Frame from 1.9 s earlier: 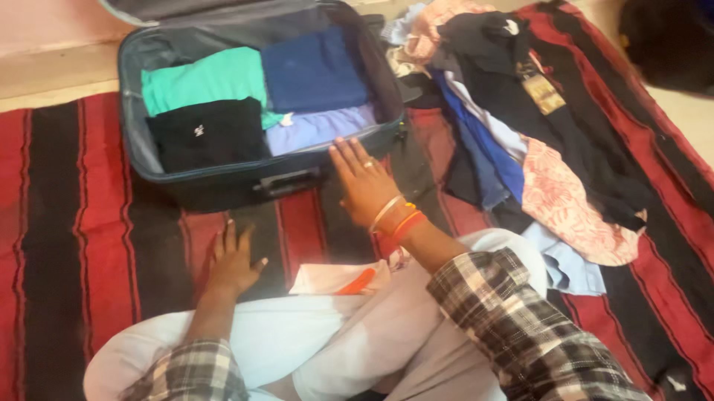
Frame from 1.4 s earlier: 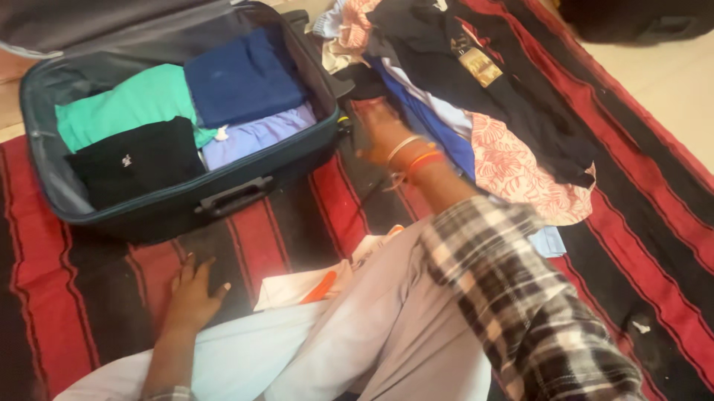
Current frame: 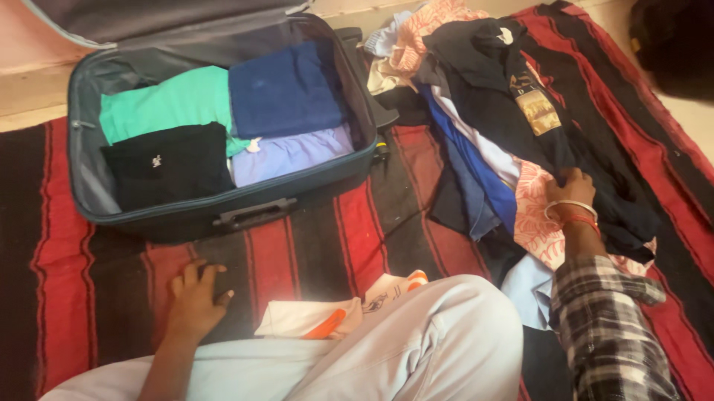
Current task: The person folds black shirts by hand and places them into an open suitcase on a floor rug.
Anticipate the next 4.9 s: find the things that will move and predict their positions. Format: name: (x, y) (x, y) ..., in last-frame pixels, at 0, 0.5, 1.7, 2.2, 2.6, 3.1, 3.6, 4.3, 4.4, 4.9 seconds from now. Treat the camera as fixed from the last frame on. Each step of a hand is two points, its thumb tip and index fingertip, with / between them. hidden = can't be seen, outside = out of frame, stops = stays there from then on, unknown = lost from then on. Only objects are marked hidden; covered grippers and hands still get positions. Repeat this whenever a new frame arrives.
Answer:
black T-shirt with gold print: (530, 111) (530, 112) (256, 316) (221, 318) (233, 310) (264, 235) (217, 278) (194, 365) (200, 370) outside
left hand: (230, 296)/(223, 268) (229, 298)/(222, 269) (234, 320)/(245, 298) (121, 302)/(158, 289) (164, 287)/(177, 290) outside (255, 327)/(257, 300) (209, 309)/(190, 278) (214, 310)/(200, 289) outside
right hand: (543, 174)/(562, 169) (559, 182)/(562, 178) (221, 317)/(194, 286) (313, 286)/(312, 262) (316, 233)/(312, 230) (395, 155)/(394, 155) (311, 302)/(299, 273) (254, 385)/(216, 307) outside/(229, 350) (425, 296)/(405, 257)

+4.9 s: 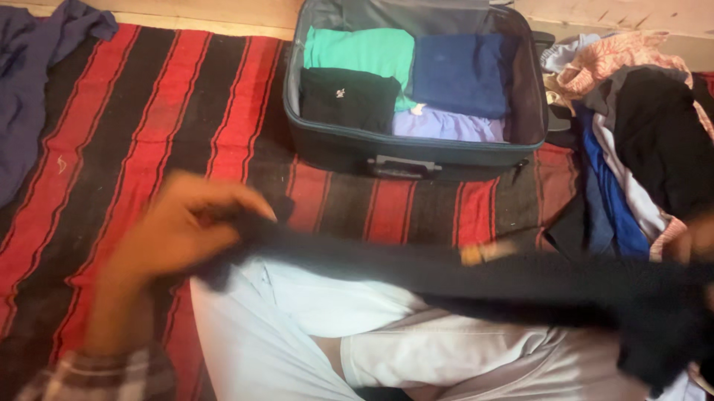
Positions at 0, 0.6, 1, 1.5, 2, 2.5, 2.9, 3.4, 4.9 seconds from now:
black T-shirt with gold print: (469, 284) (390, 193) (388, 194) (424, 259) (438, 193) (375, 269) (411, 279) (409, 291) (408, 293)
left hand: (238, 220)/(260, 205) (374, 273)/(377, 257) (375, 268)/(382, 237) (261, 226)/(267, 210) (178, 88)/(196, 72) (235, 47)/(236, 26) (282, 338)/(298, 290) (258, 372)/(256, 364) (293, 186)/(290, 176)
right hand: (610, 265)/(594, 228) (426, 287)/(421, 254) (421, 260)/(413, 237) (562, 399)/(518, 318) unknown

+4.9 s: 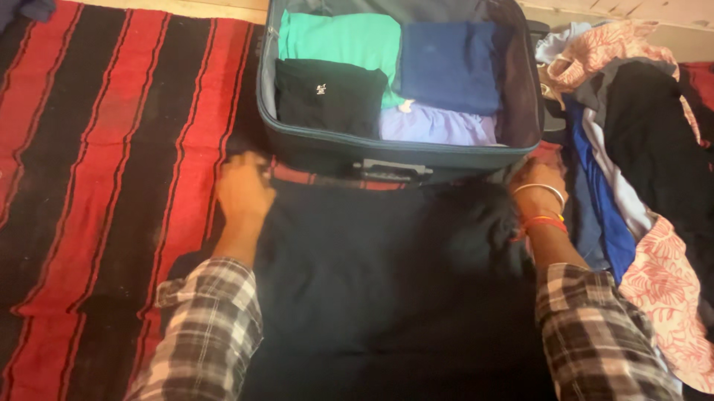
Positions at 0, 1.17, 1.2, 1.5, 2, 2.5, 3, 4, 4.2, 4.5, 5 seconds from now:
black T-shirt with gold print: (396, 295) (404, 311) (411, 313) (427, 310) (412, 317) (403, 318) (402, 314) (386, 318) stops
left hand: (267, 177)/(264, 166) (467, 205)/(456, 194) (467, 203)/(456, 191) (462, 187)/(454, 183) (447, 196)/(449, 187) (450, 200)/(453, 194) (450, 196)/(453, 187) (434, 230)/(435, 201) (428, 240)/(430, 201) (425, 248)/(425, 203) (322, 228)/(319, 191)
right hand: (509, 178)/(520, 169) (510, 192)/(527, 171) (508, 192)/(523, 169) (514, 190)/(513, 178) (508, 195)/(512, 204) (496, 197)/(493, 193) (492, 219)/(484, 214) (503, 216)/(503, 205) (515, 214)/(521, 204) (518, 218)/(522, 201) (480, 237)/(481, 215)

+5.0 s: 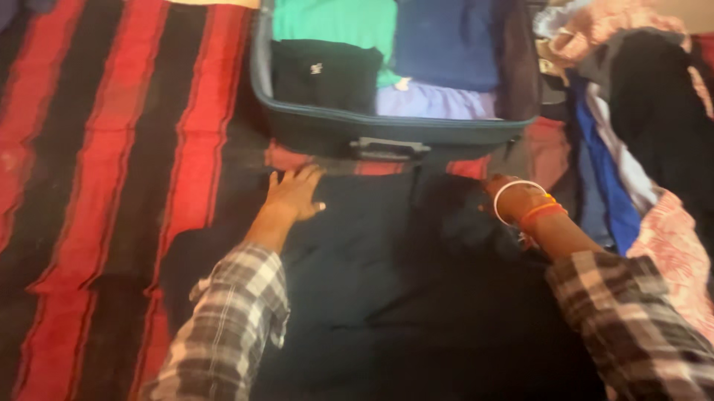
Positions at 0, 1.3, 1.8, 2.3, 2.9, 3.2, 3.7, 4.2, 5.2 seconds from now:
black T-shirt with gold print: (385, 290) (373, 280) (386, 282) (395, 281) (395, 277) (395, 277) (395, 277) (395, 277) (381, 283)
left hand: (324, 204)/(321, 167) (234, 203)/(226, 184) (256, 185)/(238, 185) (244, 174)/(231, 164) (356, 192)/(340, 164) (365, 212)/(335, 168) (358, 207)/(336, 169) (301, 195)/(265, 169) (261, 179)/(265, 153)
right hand: (483, 212)/(484, 191) (424, 216)/(428, 179) (421, 209)/(436, 179) (418, 201)/(431, 181) (405, 204)/(429, 168) (424, 192)/(453, 170) (433, 189)/(466, 172) (379, 230)/(380, 191) (443, 183)/(447, 171)

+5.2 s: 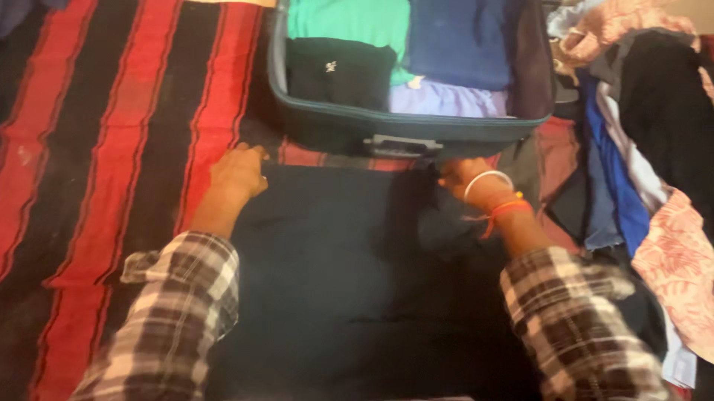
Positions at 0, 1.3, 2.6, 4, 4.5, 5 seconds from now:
black T-shirt with gold print: (379, 284) (393, 299) (392, 309) (403, 246) (407, 258) (398, 261)
left hand: (258, 182)/(262, 157) (249, 227)/(246, 218) (233, 217)/(242, 206) (252, 158)/(248, 128) (282, 171)/(265, 141) (386, 235)/(381, 199)
right hand: (441, 184)/(444, 171) (525, 245)/(513, 242) (509, 221)/(520, 213) (519, 165)/(526, 155) (511, 173)/(518, 157) (477, 231)/(476, 221)

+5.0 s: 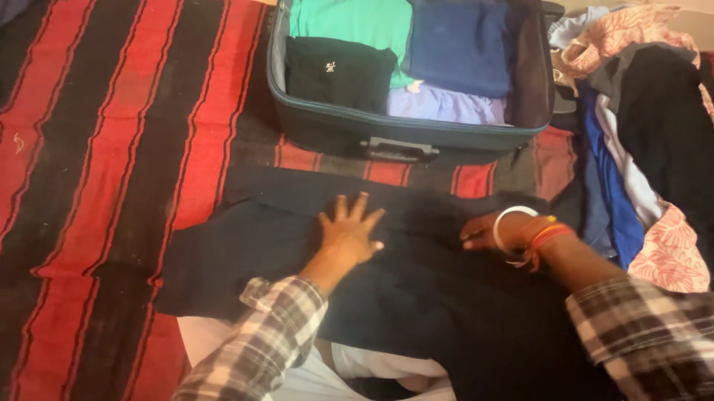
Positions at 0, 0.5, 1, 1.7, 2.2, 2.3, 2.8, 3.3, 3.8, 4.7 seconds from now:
black T-shirt with gold print: (390, 273) (390, 273) (390, 274) (386, 255) (378, 262) (378, 262) (360, 258) (345, 256) (351, 252) (387, 245)
left hand: (380, 246)/(376, 209) (329, 216)/(303, 194) (302, 215)/(271, 194) (429, 289)/(434, 255) (456, 366)/(491, 349) (455, 372)/(491, 351) (436, 315)/(453, 312) (421, 297)/(423, 303) (429, 319)/(421, 313) (189, 240)/(198, 223)
right hand: (472, 246)/(471, 235) (509, 223)/(516, 222) (532, 218)/(537, 218) (530, 220)/(507, 210) (641, 374)/(566, 329) (630, 368)/(574, 336) (583, 296)/(568, 277) (533, 254)/(539, 255) (527, 264)/(535, 249) (565, 274)/(558, 265)

